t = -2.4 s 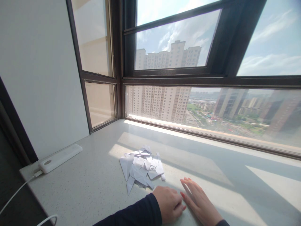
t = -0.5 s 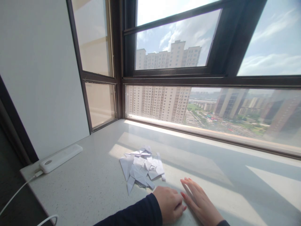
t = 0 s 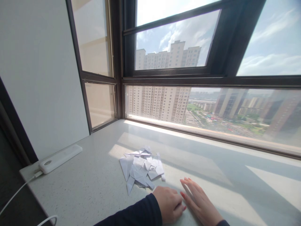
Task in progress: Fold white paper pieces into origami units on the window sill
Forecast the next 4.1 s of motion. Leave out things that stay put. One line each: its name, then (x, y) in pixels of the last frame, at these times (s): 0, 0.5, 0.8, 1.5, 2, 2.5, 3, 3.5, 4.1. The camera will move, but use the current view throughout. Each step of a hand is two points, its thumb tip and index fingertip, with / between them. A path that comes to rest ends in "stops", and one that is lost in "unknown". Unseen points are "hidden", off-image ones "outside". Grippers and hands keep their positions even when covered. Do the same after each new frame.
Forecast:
boat-shaped folded white paper: hidden hidden hidden hidden (172, 167) (160, 156) (160, 159) stops
boat-shaped folded white paper: hidden hidden hidden hidden hidden hidden (165, 209) (168, 205) (187, 176)
square folded white paper: (157, 168) (157, 168) (157, 168) (188, 185) (203, 180) hidden hidden hidden (197, 207)
left hand: (184, 210)/(177, 209) (165, 167)/(165, 164) (140, 154)/(137, 147) (169, 171)/(166, 161) (171, 172)/(172, 167) (161, 157)/(160, 158) (162, 161)/(160, 159) stops
right hand: (182, 195)/(181, 183) (182, 195)/(180, 183) (181, 194)/(180, 183) (186, 188)/(192, 184) (205, 179)/(205, 182) (176, 191)/(180, 189) (172, 208)/(177, 205) (173, 203)/(178, 205) (199, 182)/(198, 183)

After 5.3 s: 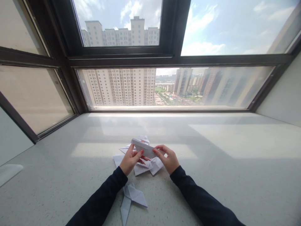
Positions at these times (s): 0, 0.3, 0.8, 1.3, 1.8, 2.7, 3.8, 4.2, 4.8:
boat-shaped folded white paper: (142, 147) (142, 149) (147, 155) (140, 149) (141, 151) (145, 152) (110, 138) (114, 138) (116, 139)
boat-shaped folded white paper: (144, 149) (144, 150) (149, 141) (146, 149) (148, 146) (146, 152) (110, 136) (114, 137) (115, 137)
square folded white paper: (142, 168) (142, 168) (142, 168) (142, 168) (142, 168) (142, 168) (142, 168) (145, 155) (140, 160)
left hand: (145, 151)/(142, 143) (145, 151)/(144, 149) (141, 148)/(141, 152) (143, 149)/(141, 151) (144, 150)/(143, 150) (147, 154)/(146, 152) (114, 134)/(115, 137) (117, 136)/(119, 138) (119, 136)/(120, 138)
right hand: (155, 151)/(154, 150) (154, 151)/(154, 151) (162, 146)/(159, 146) (158, 148)/(159, 144) (154, 150)/(153, 150) (154, 151)/(152, 151) (145, 166)/(144, 150) (151, 156)/(148, 157) (151, 156)/(146, 151)

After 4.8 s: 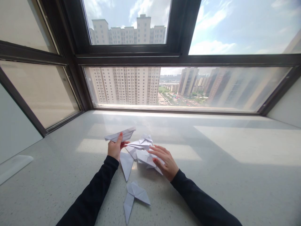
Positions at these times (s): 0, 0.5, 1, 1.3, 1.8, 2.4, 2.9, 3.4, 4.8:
boat-shaped folded white paper: (120, 136) (127, 142) (129, 143) (138, 147) (141, 148) (137, 146) (143, 149) (143, 151) (149, 144)
boat-shaped folded white paper: (120, 134) (127, 141) (129, 141) (138, 145) (141, 147) (137, 145) (143, 148) (144, 150) (149, 143)
boat-shaped folded white paper: hidden (150, 149) (164, 134) (150, 141) (155, 158) (148, 143) (146, 150) (145, 148) (149, 143)
square folded white paper: (145, 158) (144, 170) stops
left hand: (124, 134)/(125, 136) (132, 139)/(132, 141) (134, 139)/(135, 142) (144, 146)/(145, 149) (145, 147)/(146, 150) (145, 146)/(145, 150) (149, 156)/(149, 160) (150, 156)/(150, 156) (140, 143)/(139, 137)
right hand: (155, 155)/(150, 150) (150, 149)/(154, 149) (164, 143)/(165, 143) (161, 150)/(160, 143) (165, 151)/(160, 151) (155, 153)/(160, 139) (160, 150)/(155, 146) (159, 151)/(155, 146) (164, 146)/(163, 147)

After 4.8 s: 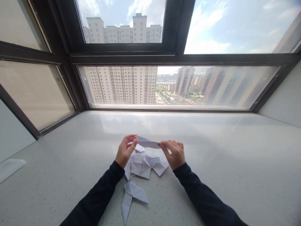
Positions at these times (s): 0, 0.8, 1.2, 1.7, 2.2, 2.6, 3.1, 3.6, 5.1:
boat-shaped folded white paper: (146, 143) (150, 142) (147, 153) (150, 154) (151, 150) (152, 154) (172, 139) (173, 138) (174, 138)
boat-shaped folded white paper: (146, 143) (150, 142) (147, 152) (150, 154) (151, 150) (152, 154) (172, 139) (173, 138) (174, 138)
boat-shaped folded white paper: (146, 142) (150, 141) (147, 152) (150, 154) (151, 150) (152, 154) (172, 139) (173, 138) (174, 137)
square folded white paper: (151, 161) (151, 161) (151, 161) (151, 161) (151, 161) (151, 161) (151, 161) (151, 161) (152, 151)
left hand: (137, 143)/(136, 136) (141, 149)/(145, 139) (147, 159)/(139, 154) (146, 159)/(138, 158) (144, 153)/(139, 159) (146, 156)/(140, 160) (141, 150)/(136, 155) (139, 149)/(135, 155) (148, 157)/(146, 147)
right hand: (161, 145)/(160, 145) (162, 145)/(161, 146) (156, 151)/(154, 152) (157, 149)/(158, 149) (157, 150)/(156, 148) (158, 148)/(159, 151) (179, 136)/(181, 140) (180, 134)/(187, 132) (155, 159)/(154, 149)

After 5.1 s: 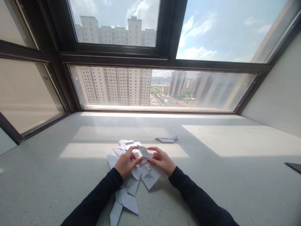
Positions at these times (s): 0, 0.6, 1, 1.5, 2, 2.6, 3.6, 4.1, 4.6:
square folded white paper: (145, 153) (147, 155) (131, 144) (128, 145) (142, 157) (142, 156) (139, 156) (122, 144) (128, 148)
square folded white paper: (150, 178) (147, 168) (145, 162) (143, 154) (144, 154) (142, 155) (139, 155) (122, 143) (128, 148)
square folded white paper: (130, 184) (130, 184) (130, 184) (130, 184) (130, 184) (130, 184) (130, 184) (125, 171) (148, 144)
left hand: (141, 159)/(139, 149) (142, 155)/(141, 150) (130, 144)/(130, 142) (130, 145)/(129, 142) (138, 149)/(141, 148) (143, 154)/(143, 149) (140, 153)/(140, 149) (125, 142)/(113, 132) (130, 146)/(129, 141)
right hand: (148, 161)/(147, 150) (153, 150)/(155, 143) (139, 166)/(143, 165) (150, 153)/(153, 154) (151, 152)/(154, 152) (147, 156)/(150, 148) (148, 155)/(150, 148) (131, 172)/(137, 167) (157, 146)/(160, 147)

